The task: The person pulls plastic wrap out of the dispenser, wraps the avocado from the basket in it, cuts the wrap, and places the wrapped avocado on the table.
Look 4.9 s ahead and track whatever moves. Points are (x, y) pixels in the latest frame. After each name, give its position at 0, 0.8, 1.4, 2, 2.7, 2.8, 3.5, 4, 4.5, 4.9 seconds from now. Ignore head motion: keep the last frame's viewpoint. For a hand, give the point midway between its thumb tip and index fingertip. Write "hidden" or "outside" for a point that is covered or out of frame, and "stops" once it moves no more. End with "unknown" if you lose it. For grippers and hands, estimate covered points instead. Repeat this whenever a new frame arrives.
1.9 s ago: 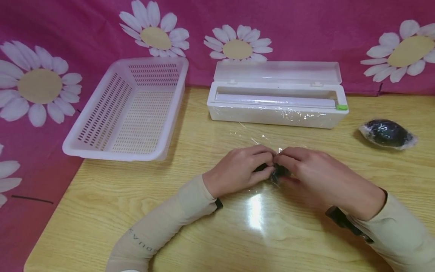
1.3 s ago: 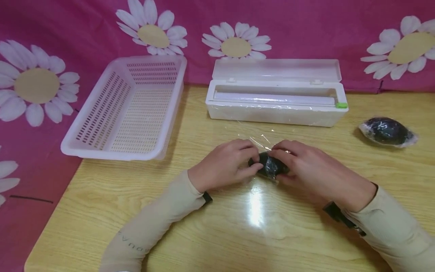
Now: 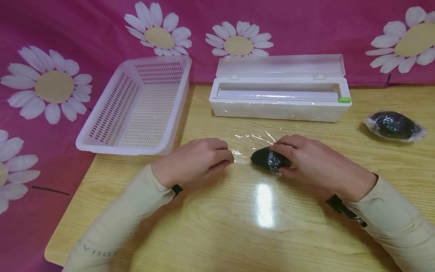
clear plastic wrap sheet: (264, 138) (277, 132) (280, 127) (280, 127) (277, 127) (277, 127) (274, 129) stops
left hand: (231, 163) (254, 143) (277, 137) (277, 138) (276, 141) (276, 141) (268, 143) (264, 167) (264, 157) (266, 151)

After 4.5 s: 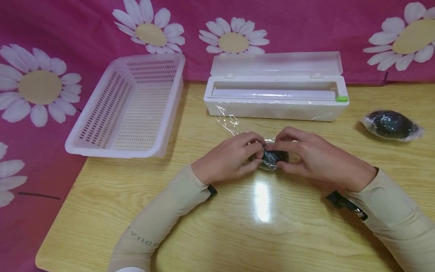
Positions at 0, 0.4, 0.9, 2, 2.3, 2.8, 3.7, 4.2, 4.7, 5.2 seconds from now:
dark avocado: (271, 157) (271, 155) (269, 152) (271, 148) (270, 146) (268, 146) (268, 144) stops
clear plastic wrap sheet: (270, 128) (270, 128) (270, 125) (271, 121) (272, 120) (272, 119) (270, 118) (269, 120) (270, 119) (271, 117)
left hand: (260, 159) (262, 152) (265, 152) (268, 145) (267, 146) (266, 146) (256, 140) (249, 145) (254, 142) (269, 146)
right hand: (271, 156) (270, 155) (271, 147) (279, 131) (274, 149) (273, 147) (273, 145) stops

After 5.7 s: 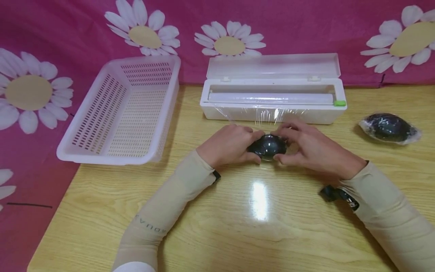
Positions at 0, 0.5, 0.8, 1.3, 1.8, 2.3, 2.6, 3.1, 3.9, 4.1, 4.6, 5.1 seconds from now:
dark avocado: (267, 147) (267, 149) (267, 151) (269, 157) (269, 156) stops
clear plastic wrap sheet: (268, 121) (269, 122) (269, 125) (269, 127) (269, 127) (271, 127) stops
left hand: (263, 150) (261, 156) (261, 157) (262, 162) (268, 155) stops
right hand: (275, 150) (274, 150) (272, 155) (273, 160) (273, 159) (281, 157) (290, 160) (289, 155) (295, 156) (304, 157) (305, 153) (296, 155)

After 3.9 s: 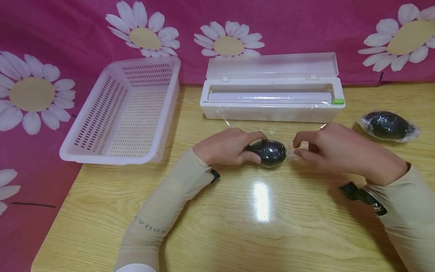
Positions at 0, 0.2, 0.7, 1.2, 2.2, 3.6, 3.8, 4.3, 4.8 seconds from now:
right hand: (294, 155) (303, 156) (304, 152) (295, 154) (292, 149) (295, 144) (297, 147) (290, 140) (287, 141)

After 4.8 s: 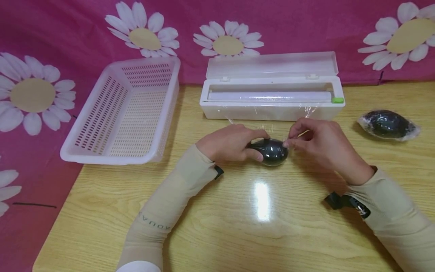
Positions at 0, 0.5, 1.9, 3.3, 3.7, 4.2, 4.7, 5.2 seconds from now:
dark avocado: (270, 151) (268, 149) (265, 142) stops
clear plastic wrap sheet: (272, 124) (270, 122) (266, 119) stops
left hand: (268, 149) (267, 147) (255, 140) (257, 138) stops
right hand: (287, 140) (280, 151) (272, 144) (275, 137) stops

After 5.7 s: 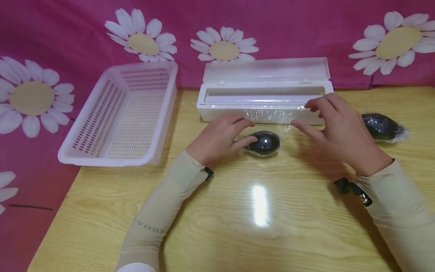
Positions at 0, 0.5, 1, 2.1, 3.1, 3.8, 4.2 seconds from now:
clear plastic wrap sheet: (266, 119) (280, 121) stops
green sliding cutter: (330, 103) (330, 103) (330, 103) (330, 103) hidden hidden (315, 102)
left hand: (256, 133) (262, 123) (266, 119) (302, 100) (330, 105) (320, 101) (310, 102)
right hand: (299, 119) (322, 107) (326, 114) (324, 115) stops

